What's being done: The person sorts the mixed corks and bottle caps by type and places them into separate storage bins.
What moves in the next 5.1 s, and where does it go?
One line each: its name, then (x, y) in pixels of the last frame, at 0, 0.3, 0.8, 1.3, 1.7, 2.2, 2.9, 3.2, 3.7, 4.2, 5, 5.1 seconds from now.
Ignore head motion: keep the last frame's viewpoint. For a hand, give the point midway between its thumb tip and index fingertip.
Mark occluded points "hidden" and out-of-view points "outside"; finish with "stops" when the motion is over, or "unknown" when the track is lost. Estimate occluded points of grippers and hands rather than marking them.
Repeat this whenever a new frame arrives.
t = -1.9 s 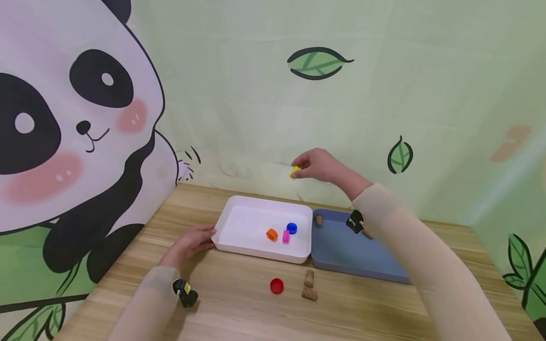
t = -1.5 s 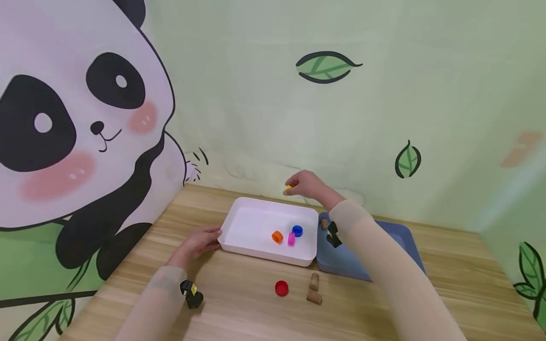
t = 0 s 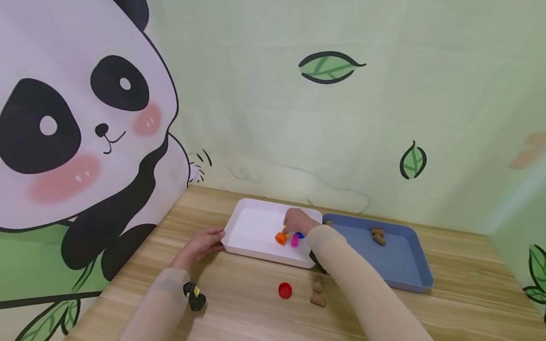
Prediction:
right hand: (281, 226) (280, 225) (280, 225) (282, 214) (284, 201) (297, 207) (315, 249) (316, 266) (312, 288) stops

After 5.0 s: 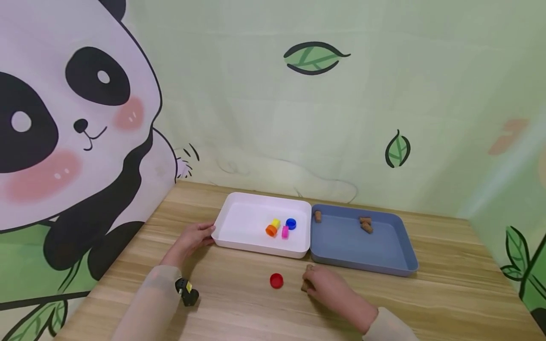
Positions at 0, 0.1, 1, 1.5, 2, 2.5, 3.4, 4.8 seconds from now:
brown cork: (306, 288) (306, 288) (312, 283) (325, 280) (344, 270) (361, 237) (374, 165) (357, 172)
right hand: (301, 279) (301, 280) (303, 274) (314, 273) (333, 265) (348, 236) (361, 168) (346, 173)

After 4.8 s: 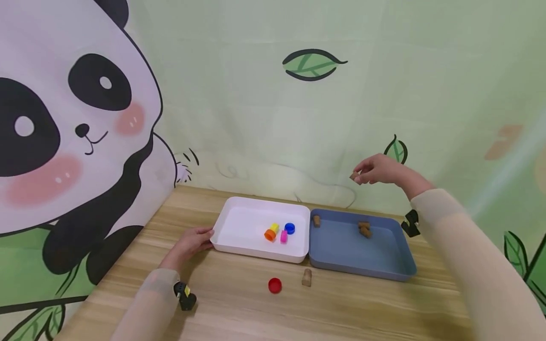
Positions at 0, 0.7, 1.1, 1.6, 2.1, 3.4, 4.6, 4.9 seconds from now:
brown cork: (355, 176) (345, 206) (342, 217) (341, 227) (339, 230) stops
right hand: (345, 177) (336, 204) (334, 215) (332, 223) (330, 226) (331, 227) (336, 203) (332, 207)

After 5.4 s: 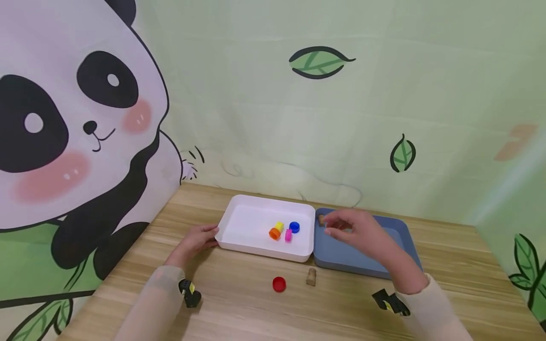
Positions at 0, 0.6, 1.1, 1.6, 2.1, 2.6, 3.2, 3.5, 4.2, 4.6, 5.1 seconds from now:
red bottle cap: (279, 283) (279, 283) (279, 283) (279, 283) (279, 283) (278, 284) (278, 284) (282, 284) (296, 291) (309, 278) (323, 254)
right hand: (317, 223) (292, 252) (277, 276) (274, 275) (272, 276) (273, 277) (273, 278) (276, 278) (288, 285) (300, 276) (313, 251)

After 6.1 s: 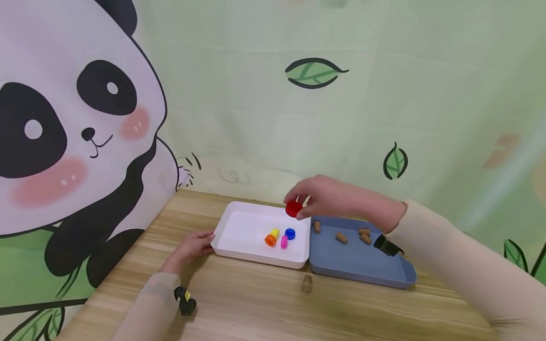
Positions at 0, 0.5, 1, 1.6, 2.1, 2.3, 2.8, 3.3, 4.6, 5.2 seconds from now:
red bottle cap: (294, 208) (274, 197) (263, 194) (260, 205) (262, 221) (262, 228) (262, 232) (262, 233) (265, 237) (265, 237)
right hand: (287, 210) (268, 197) (258, 194) (256, 205) (259, 220) (260, 226) (260, 230) (260, 232) (261, 226) (266, 210)

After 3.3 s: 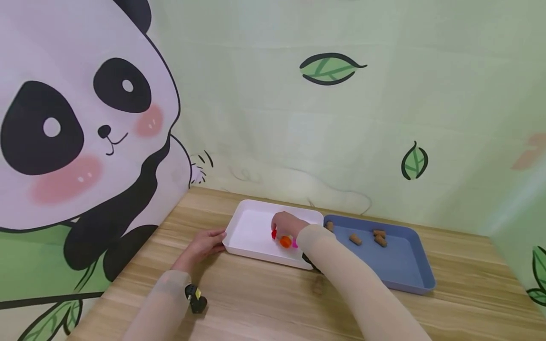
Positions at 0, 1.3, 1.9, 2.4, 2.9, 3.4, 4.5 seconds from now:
right hand: (271, 231) (272, 225) (278, 210) (284, 209) (296, 236) (307, 259) (316, 276)

